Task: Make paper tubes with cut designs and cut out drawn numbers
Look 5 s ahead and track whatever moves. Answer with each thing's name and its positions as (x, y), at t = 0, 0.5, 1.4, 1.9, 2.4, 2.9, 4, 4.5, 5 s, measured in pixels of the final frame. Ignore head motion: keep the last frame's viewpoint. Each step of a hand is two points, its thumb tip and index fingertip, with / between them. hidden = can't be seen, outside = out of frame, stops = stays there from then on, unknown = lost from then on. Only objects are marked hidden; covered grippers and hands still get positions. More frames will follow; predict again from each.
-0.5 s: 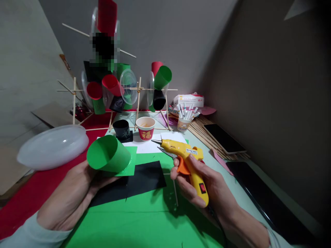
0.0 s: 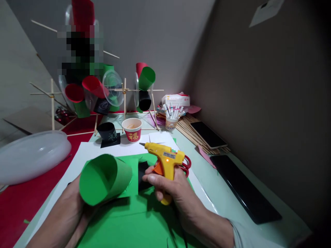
green paper tube with square base: (107, 179) (122, 207) (102, 169) (96, 156) (104, 169) (108, 183) (114, 176) (106, 188) (101, 197)
yellow hot glue gun: (165, 160) (170, 159) (173, 160) (157, 173) (162, 165) stops
left hand: (111, 183)/(104, 172) (123, 180)/(114, 179) unknown
right hand: (146, 174)/(148, 173) (147, 176)/(151, 175) (166, 154)/(157, 166) (159, 163)/(149, 172) (177, 181)/(176, 170) (114, 193)/(113, 194) (120, 188)/(120, 191) (88, 234)/(99, 175) (87, 241)/(94, 177)

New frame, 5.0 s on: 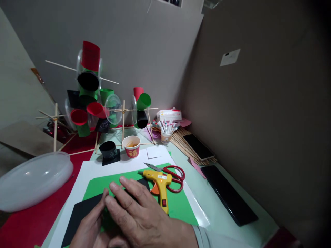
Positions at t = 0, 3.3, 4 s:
green paper tube with square base: (110, 215) (110, 196) (113, 180)
red printed paper cup: (131, 146) (175, 145) (169, 147)
left hand: (116, 199)/(118, 188) (110, 191)/(119, 183) (106, 181)/(116, 174)
right hand: outside/(107, 198) (171, 148)/(171, 142) (112, 185)/(115, 185)

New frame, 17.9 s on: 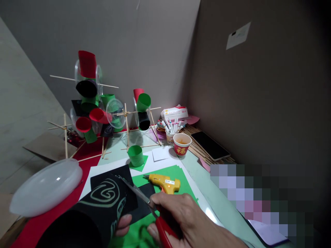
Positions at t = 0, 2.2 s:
right hand: (152, 227)/(147, 215) (149, 231)/(158, 219)

